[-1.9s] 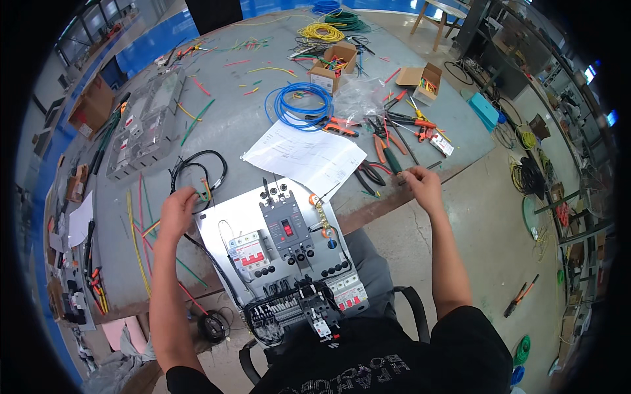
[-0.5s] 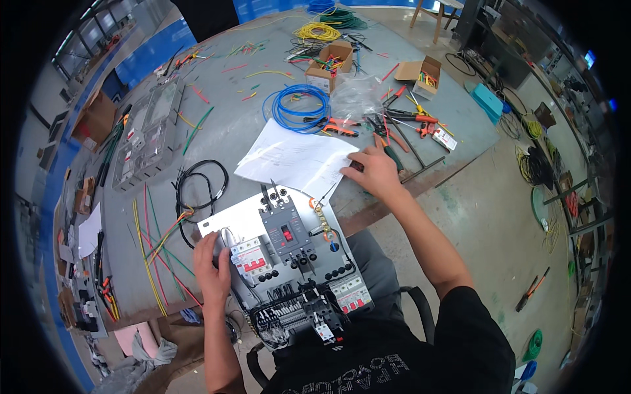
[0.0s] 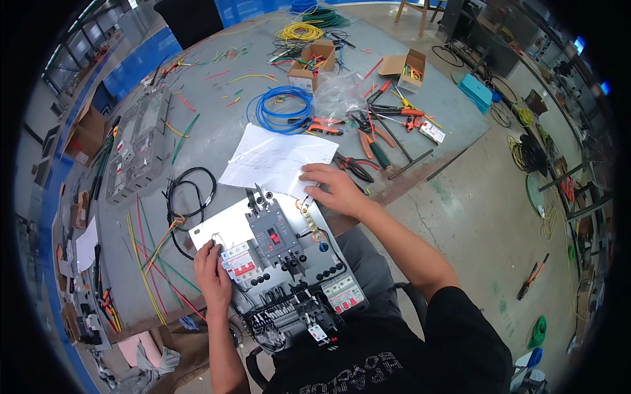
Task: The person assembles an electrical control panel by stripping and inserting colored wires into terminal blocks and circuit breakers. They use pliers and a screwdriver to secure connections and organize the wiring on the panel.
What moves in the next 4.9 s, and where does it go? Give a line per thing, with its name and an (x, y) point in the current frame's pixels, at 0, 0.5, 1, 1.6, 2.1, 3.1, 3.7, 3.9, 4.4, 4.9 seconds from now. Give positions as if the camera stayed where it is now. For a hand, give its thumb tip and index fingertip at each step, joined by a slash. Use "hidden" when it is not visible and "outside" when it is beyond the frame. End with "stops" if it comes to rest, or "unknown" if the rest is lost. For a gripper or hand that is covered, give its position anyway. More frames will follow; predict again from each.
black and red handled pliers: (354, 165) (355, 164) (358, 143) (358, 150) stops
yellow and black T-handle screwdriver: (405, 102) (405, 102) (405, 102) (409, 102) (402, 100) (275, 245) (242, 273) (240, 265) (238, 285) (249, 286)
left hand: (217, 261)/(217, 246) (218, 260)/(217, 246) (223, 259)/(221, 244) (224, 259)/(224, 244) (229, 258)/(224, 246) (238, 259)/(232, 244) (275, 256)/(272, 236) (259, 241)/(251, 224) (263, 249)/(257, 240) (287, 276)/(291, 261)
right hand: (313, 189)/(307, 179) (362, 179)/(359, 152) (369, 158)/(373, 139) (405, 110)/(405, 108) (409, 107)/(412, 106) (318, 238)/(309, 226) (274, 259)/(271, 246) (269, 255)/(270, 244) (261, 279)/(266, 260) (279, 304)/(265, 273)

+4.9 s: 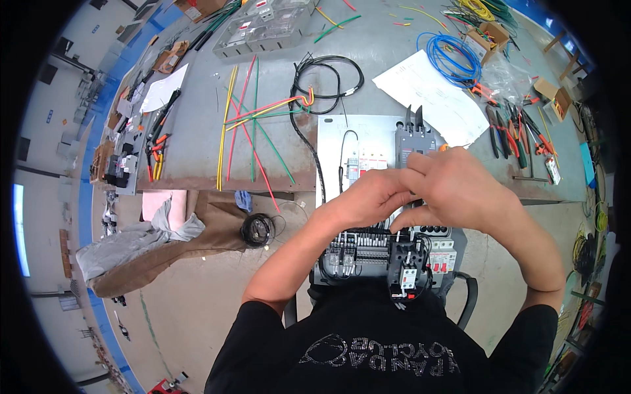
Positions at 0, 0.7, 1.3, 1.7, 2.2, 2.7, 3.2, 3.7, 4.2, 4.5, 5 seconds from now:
yellow and black T-handle screwdriver: (421, 186) (428, 195) (425, 195) (426, 220) (430, 195) (430, 204) (427, 212) (428, 203) (429, 186) (429, 195) (430, 201)
left hand: (411, 203)/(422, 191) (404, 198)/(416, 189) (406, 199)/(410, 190) (413, 204)/(414, 196) (409, 196)/(409, 188) (404, 200)/(404, 191) (393, 197)/(413, 155) (396, 192)/(410, 152) stops
right hand: (403, 225)/(408, 187) (441, 185)/(447, 161) (423, 263)/(442, 227) (418, 230)/(426, 184) (414, 202)/(421, 189) (409, 200)/(419, 193) (404, 206)/(411, 193) (409, 199)/(421, 195) (402, 193)/(417, 182) (407, 197)/(414, 190) (405, 193)/(424, 192)

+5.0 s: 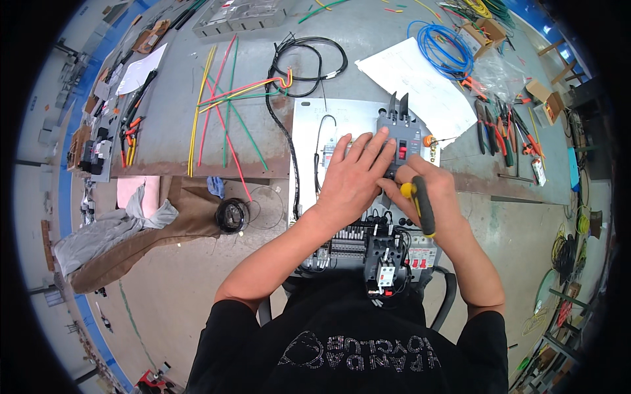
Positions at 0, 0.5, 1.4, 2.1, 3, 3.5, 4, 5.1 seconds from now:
yellow and black T-handle screwdriver: (414, 196) (418, 198) (424, 176) (424, 193) (426, 177) (428, 175) (447, 176) (463, 189)
bent red wire with ring terminal: (249, 87) (249, 87) (249, 87) (249, 87) (249, 87) (249, 87) (249, 87) (268, 83)
small terminal screw: hidden hidden hidden hidden hidden hidden (398, 183) (421, 173)
left hand: (375, 182)/(392, 143) (375, 181)/(391, 143) (377, 183)/(392, 143) (377, 184)/(392, 142) (380, 183)/(391, 149) (375, 190)/(385, 166) (395, 192)/(400, 170) (259, 85)/(258, 83)
right hand: (385, 184)/(406, 185) (387, 189)/(397, 181) (388, 181)/(402, 178) (386, 184)/(402, 180) (396, 181)/(400, 180) (396, 180)/(396, 183) (439, 167)/(428, 173) (463, 180)/(454, 178)

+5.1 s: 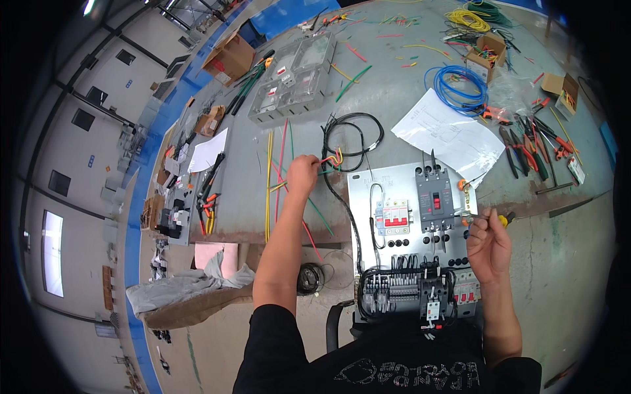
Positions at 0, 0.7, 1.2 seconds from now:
yellow and black T-handle screwdriver: (497, 220) (509, 191) (512, 193)
bent red wire with ring terminal: (323, 160) (388, 192) (399, 198)
small terminal screw: (457, 216) (424, 184) (424, 182)
left hand: (316, 163)/(315, 161) (367, 193)/(370, 185) (375, 199)/(380, 192)
right hand: (496, 211)/(487, 212) (490, 181)/(476, 181) (490, 183)/(476, 182)

